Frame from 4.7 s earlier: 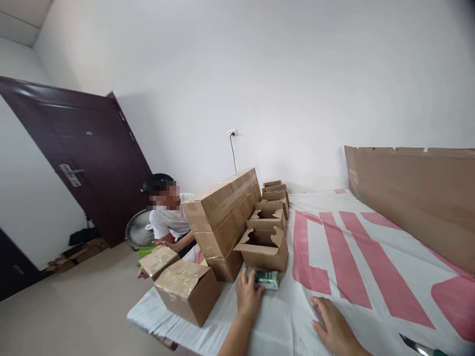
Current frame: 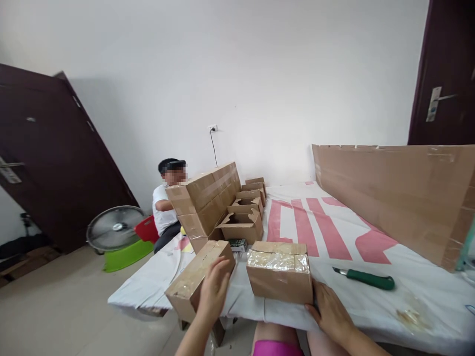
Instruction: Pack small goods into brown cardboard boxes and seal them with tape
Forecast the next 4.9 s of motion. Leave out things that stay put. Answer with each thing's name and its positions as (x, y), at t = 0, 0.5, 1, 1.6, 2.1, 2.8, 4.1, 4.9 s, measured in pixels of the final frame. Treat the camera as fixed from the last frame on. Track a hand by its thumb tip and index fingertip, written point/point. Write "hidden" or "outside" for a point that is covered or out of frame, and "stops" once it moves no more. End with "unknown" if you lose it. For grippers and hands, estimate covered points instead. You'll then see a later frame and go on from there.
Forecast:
taped brown cardboard box: (280, 272) (296, 281) (297, 280) (297, 282) (296, 280) (298, 281) (295, 281) (301, 279)
green utility knife: (366, 279) (352, 274) (316, 240) (308, 259) (326, 273) (362, 302) stops
left hand: (224, 274)/(227, 263) (271, 297)/(269, 279) (272, 295)/(271, 277) (272, 296)/(271, 278) (272, 300)/(272, 281) (272, 289)/(270, 265) (272, 290)/(272, 271) (275, 290)/(276, 270)
right hand: (309, 302)/(308, 280) (355, 281)/(351, 272) (328, 247)/(316, 235) (315, 263)/(294, 262) unknown

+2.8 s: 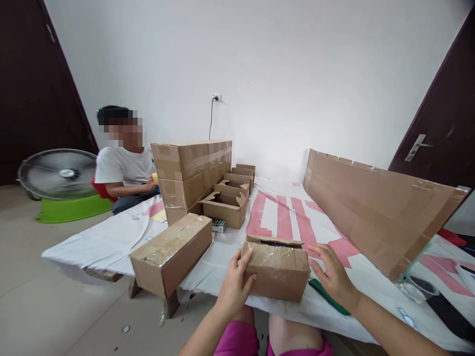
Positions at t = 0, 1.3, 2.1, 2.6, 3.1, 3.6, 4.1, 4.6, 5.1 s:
taped brown cardboard box: (276, 269) (274, 269) (280, 268) (286, 269) (287, 271) (289, 273) (297, 289) (298, 298) (302, 304)
left hand: (249, 273)/(251, 250) (248, 273)/(252, 256) (251, 274)/(257, 256) (256, 276)/(263, 258) (258, 277)/(264, 261) (257, 285)/(254, 261) (270, 300)/(268, 311) (267, 314)/(267, 322) (264, 309)/(273, 289)
right hand: (310, 259)/(305, 249) (287, 250)/(290, 256) (308, 239)/(309, 246) (320, 243)/(321, 249) (364, 247)/(363, 252) (367, 341)/(357, 322) (332, 255)/(327, 253) (291, 254)/(289, 257) (299, 273)/(297, 274)

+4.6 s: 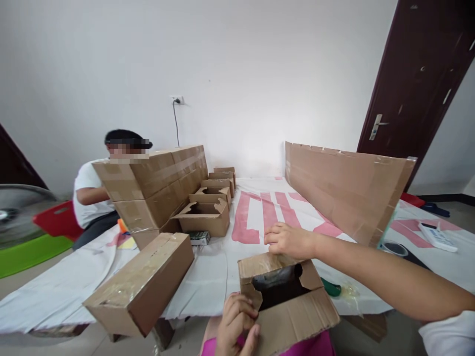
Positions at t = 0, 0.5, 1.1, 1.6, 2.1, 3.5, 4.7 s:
taped brown cardboard box: (284, 297) (289, 302) (289, 307) (291, 306) (294, 305) (289, 301) (291, 295)
left hand: (254, 324)/(254, 333) (251, 319)/(258, 295) (259, 286)/(267, 283) (260, 290)/(284, 277) (264, 287)/(287, 280) (257, 290)/(281, 281) (251, 292)/(277, 272)
right hand: (274, 252)/(273, 256) (284, 270)/(282, 272) (289, 275)/(288, 278) (290, 277)/(291, 280) (293, 282)/(293, 284) (299, 269)/(299, 278) (345, 292)/(343, 288)

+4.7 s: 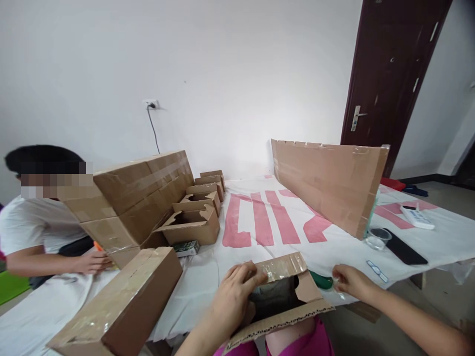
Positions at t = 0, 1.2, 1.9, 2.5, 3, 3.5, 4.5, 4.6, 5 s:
taped brown cardboard box: (281, 297) (266, 285) (209, 251) stops
long taped brown cardboard box: (122, 305) (122, 305) (122, 305) (122, 305) (122, 305) (122, 305) (63, 341) (76, 316) (76, 316)
white and yellow pouch: hidden (265, 277) (281, 255) (272, 242) (268, 253) (243, 280) stops
left hand: (241, 300)/(266, 275) (244, 351)/(225, 270) (196, 281)/(175, 268) (262, 255)/(251, 237) (256, 267)/(243, 248) (217, 317)/(216, 308) outside outside (192, 256)/(188, 245)
right hand: (337, 282)/(335, 278) (281, 275)/(278, 273) (295, 243)/(301, 246) (286, 252)/(286, 238) (282, 262)/(277, 249) (257, 284)/(257, 274) stops

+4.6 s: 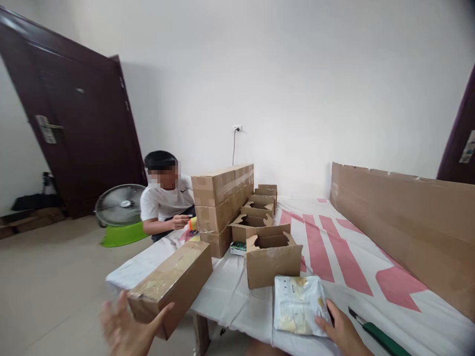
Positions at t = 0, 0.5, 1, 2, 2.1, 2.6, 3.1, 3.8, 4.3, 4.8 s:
taped brown cardboard box: (273, 258) (271, 256) (243, 254) (250, 232) (251, 229) (252, 226) stops
long taped brown cardboard box: (172, 285) (172, 285) (172, 285) (172, 285) (172, 285) (172, 285) (172, 285) (172, 285) (172, 285) (181, 281)
white and yellow pouch: (301, 305) (299, 304) (299, 305) (298, 304) (298, 302) (299, 301) (297, 303) (248, 241) (244, 242) (244, 242)
left hand: (164, 298)/(122, 293) (259, 257)/(254, 246) (223, 262)/(212, 254) (258, 245)/(241, 237) (259, 242)/(242, 234) (258, 246)/(253, 245) (264, 267)/(264, 269) (244, 244)/(238, 238) (244, 289)/(243, 278) (176, 297)/(142, 283)
right hand: (315, 315)/(317, 305) (314, 315)/(315, 308) (314, 314)/(314, 308) (314, 313)/(315, 309) (315, 313)/(315, 309) (315, 313)/(316, 309) (317, 314)/(321, 312) (318, 309)/(315, 305) (320, 312)/(318, 314) (321, 316)/(317, 317)

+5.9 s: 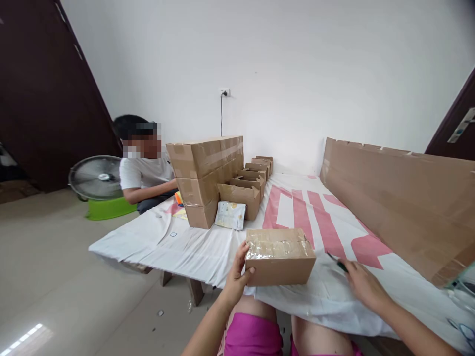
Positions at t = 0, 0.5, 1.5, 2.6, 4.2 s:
green utility knife: (341, 265) (267, 235) (291, 242) (361, 308) (361, 308)
left hand: (253, 267)/(248, 246) (254, 267)/(252, 251) (254, 267)/(251, 250) (257, 280)/(253, 250) (254, 283)/(256, 251)
right hand: (349, 272)/(337, 261) (275, 237)/(263, 234) (306, 241)/(291, 243) (300, 252)/(298, 248) (293, 269)/(289, 244)

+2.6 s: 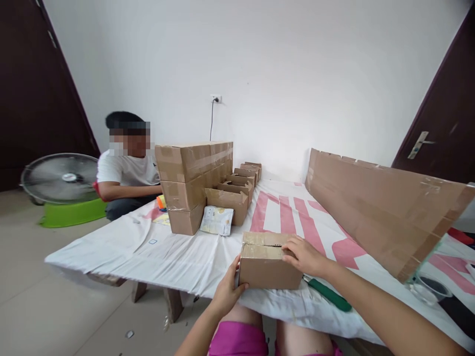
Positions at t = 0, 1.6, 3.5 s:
long taped brown cardboard box: (271, 261) (270, 262) (272, 302)
right hand: (285, 255)/(283, 251) (278, 271)/(275, 247) (319, 305)/(302, 306)

